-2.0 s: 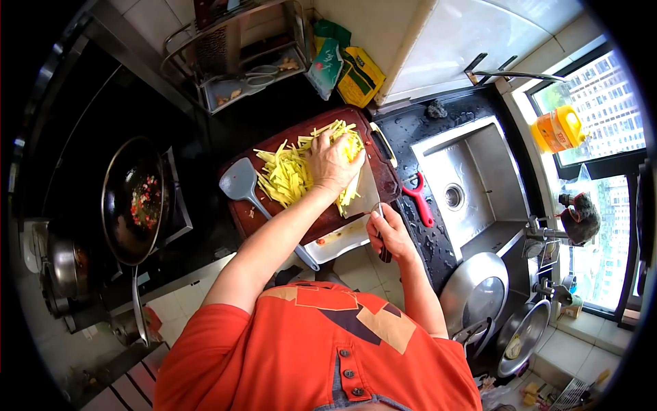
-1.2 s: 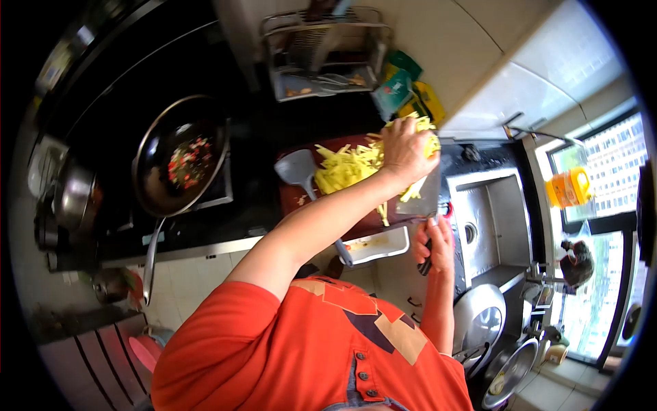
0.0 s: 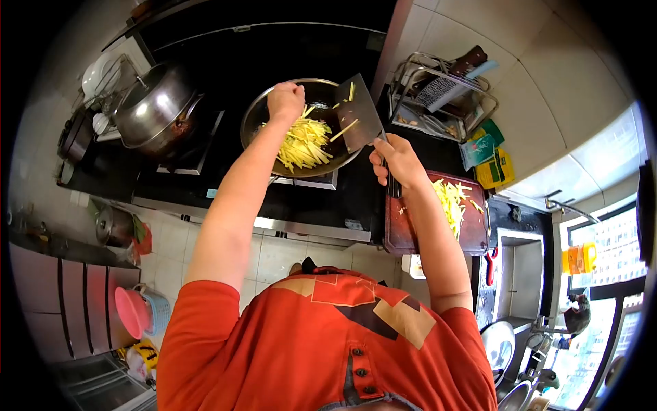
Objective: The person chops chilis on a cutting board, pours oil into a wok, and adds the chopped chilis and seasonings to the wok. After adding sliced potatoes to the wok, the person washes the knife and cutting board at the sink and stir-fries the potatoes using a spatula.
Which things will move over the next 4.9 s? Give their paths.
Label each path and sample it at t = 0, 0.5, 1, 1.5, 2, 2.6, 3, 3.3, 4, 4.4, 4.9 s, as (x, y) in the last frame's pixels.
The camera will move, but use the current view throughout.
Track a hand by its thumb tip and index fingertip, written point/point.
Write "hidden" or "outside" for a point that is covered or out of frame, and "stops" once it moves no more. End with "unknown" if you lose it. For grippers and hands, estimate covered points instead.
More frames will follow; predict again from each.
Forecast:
steel cleaver with black handle: (359, 118) (474, 181) (499, 233) (480, 221) (464, 216) (464, 238) (477, 220) (477, 236) (457, 237) (473, 240) (425, 142)
grey spatula: (411, 200) (411, 200) (411, 200) (419, 200) (455, 173) (488, 211) (479, 212) stops
bunch of potato strips: (450, 202) (450, 202) (450, 202) (450, 202) (462, 216) (480, 205) (480, 205) (474, 213) (465, 201) (482, 202) (412, 97)
left hand: (302, 87)/(298, 92) (397, 102)/(389, 118) (420, 253)/(426, 252) (435, 243)/(439, 240) (457, 214)/(476, 215) (490, 233)/(497, 234) (485, 245)/(484, 244) (462, 205)/(463, 185) (462, 217)/(461, 200) (483, 219)/(484, 199) (423, 110)/(410, 86)
right hand: (375, 140)/(372, 148) (478, 217)/(472, 218) (499, 251)/(500, 248) (483, 245)/(486, 244) (468, 245)/(473, 241) (459, 258)/(462, 258) (471, 256)/(474, 251) (479, 257)/(471, 262) (460, 249)/(450, 252) (475, 255)/(465, 255) (436, 157)/(422, 164)

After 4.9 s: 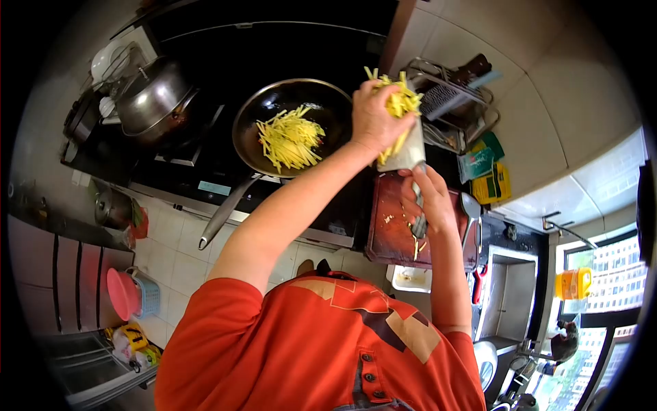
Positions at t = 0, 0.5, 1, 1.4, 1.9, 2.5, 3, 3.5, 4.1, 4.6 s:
steel cleaver with black handle: (408, 150) (341, 121) (328, 132) (337, 128) (448, 198) (453, 262) (448, 245) (440, 248) (415, 246) (431, 215)
bunch of potato strips: (398, 103) (302, 130) hidden hidden hidden hidden hidden hidden hidden hidden
small bunch of potato strips: (429, 204) (429, 204) (429, 204) (429, 204) (429, 204) (430, 216) (434, 225) (422, 221) (430, 214) (445, 169)
left hand: (411, 116)/(399, 91) (292, 99)/(292, 103) (300, 103)/(297, 96) (321, 117)/(314, 97) (330, 107)/(329, 107) (431, 196)/(434, 184) (425, 217)/(427, 209) (414, 204)/(410, 201) (432, 228)/(431, 205) (447, 183)/(443, 159)
right hand: (417, 167)/(403, 173) (351, 135)/(347, 144) (342, 149)/(336, 159) (348, 145)/(341, 154) (445, 232)/(450, 236) (449, 271)/(454, 275) (440, 276)/(441, 282) (435, 279)/(431, 287) (412, 263)/(404, 264) (431, 237)/(421, 241)

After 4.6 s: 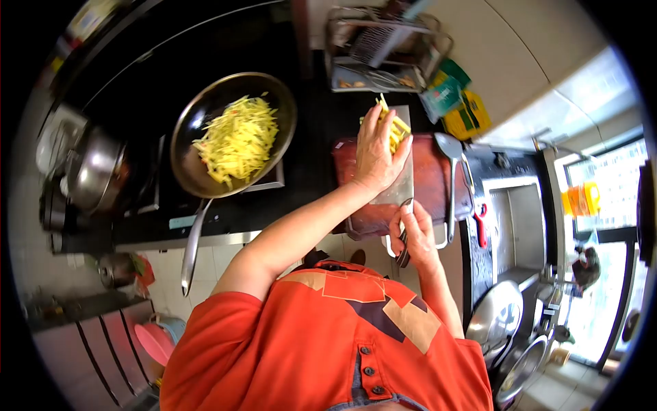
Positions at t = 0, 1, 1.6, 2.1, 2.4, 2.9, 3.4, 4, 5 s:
steel cleaver with black handle: (399, 180) (285, 126) (410, 169) stops
grey spatula: (453, 170) (453, 170) (453, 170) (453, 170) (452, 168) (424, 122) (245, 150) (259, 121) (197, 167)
left hand: (408, 138)/(393, 112) (211, 126)/(204, 111) (364, 169)/(371, 164) (358, 172)/(358, 166) (354, 159)/(352, 156) (196, 118)/(196, 132) (160, 132)/(172, 141) (161, 137)/(166, 140) (144, 146)/(151, 145)
right hand: (405, 207)/(395, 215) (309, 152)/(302, 165) (410, 203)/(421, 207) (412, 208)/(423, 209) (449, 218)/(462, 216) (455, 196)/(460, 175) (283, 163)/(272, 159) (276, 119)/(284, 128) (223, 180)/(202, 169)

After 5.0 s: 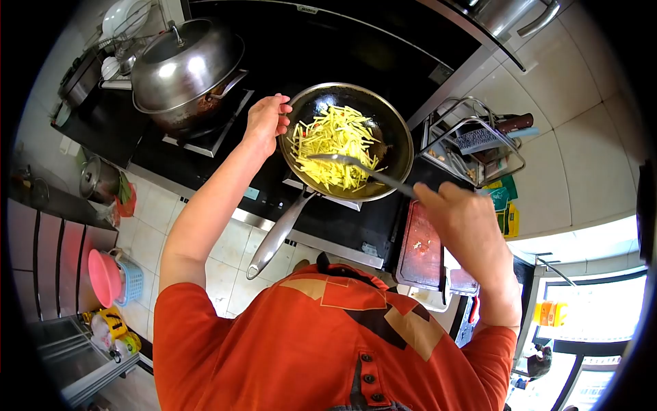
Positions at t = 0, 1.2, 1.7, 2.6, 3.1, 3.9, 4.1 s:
grey spatula: (359, 166) (372, 111) (364, 165) (375, 170) (403, 210) stops
right hand: (437, 213)/(424, 193) (400, 145)/(405, 141) (443, 215)/(436, 204) (428, 219)/(419, 199) (457, 289)/(466, 274) (499, 365)/(498, 365) (506, 369)/(500, 371)

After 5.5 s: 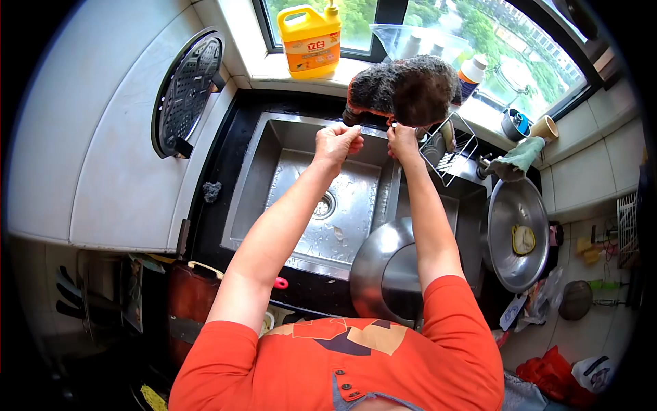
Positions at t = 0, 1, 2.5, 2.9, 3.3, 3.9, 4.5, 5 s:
steel cleaver with black handle: (185, 331) (185, 331) (185, 331) (185, 331) (194, 337) (192, 332) (190, 337) (198, 334)
steel wok lid: (395, 272) (395, 272) (395, 272) (395, 272) (400, 287) (426, 299) stops
left hand: (360, 127)/(359, 134) (344, 104)/(353, 117) (276, 316)/(268, 300) (234, 369)/(226, 361) (223, 351)/(212, 346) (220, 342)/(212, 344) (220, 359)/(216, 357) (217, 355)/(226, 349)
right hand: (388, 129)/(390, 137) (376, 120)/(383, 126) (318, 222)/(316, 211) (286, 281)/(287, 268) (407, 296)/(422, 285) (449, 315)/(462, 305) (241, 359)/(229, 348) (229, 368)/(230, 350)

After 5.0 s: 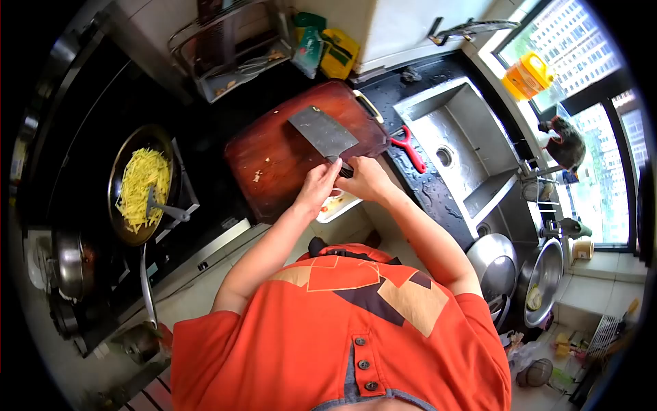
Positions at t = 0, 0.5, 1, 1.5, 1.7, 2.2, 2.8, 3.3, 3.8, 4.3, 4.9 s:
steel cleaver with black handle: (324, 135) (466, 119) (506, 134) (507, 130) (501, 130) (492, 136) (496, 140) (472, 124) (469, 122) (450, 105) outside
metal faucet lever: (530, 162) (530, 162) (533, 158) (530, 157) (530, 156) (532, 156) (533, 156) (537, 158) (551, 157) hidden hidden
left hand: (338, 162)/(341, 168) (481, 130)/(485, 138) (507, 137)/(507, 143) (508, 132)/(510, 140) (503, 133)/(505, 141) (494, 145)/(493, 150) (486, 150)/(488, 143) (464, 134)/(468, 124) (470, 126)/(472, 132) (456, 101)/(465, 113) (250, 107)/(252, 102)
right hand: (338, 182)/(350, 170) (520, 165)/(513, 173) (528, 155)/(526, 160) (525, 155)/(523, 159) (525, 155)/(524, 158) (526, 154)/(524, 159) (525, 152)/(524, 159) (531, 154)/(526, 159) (487, 164)/(493, 140) (471, 106)/(470, 102) outside

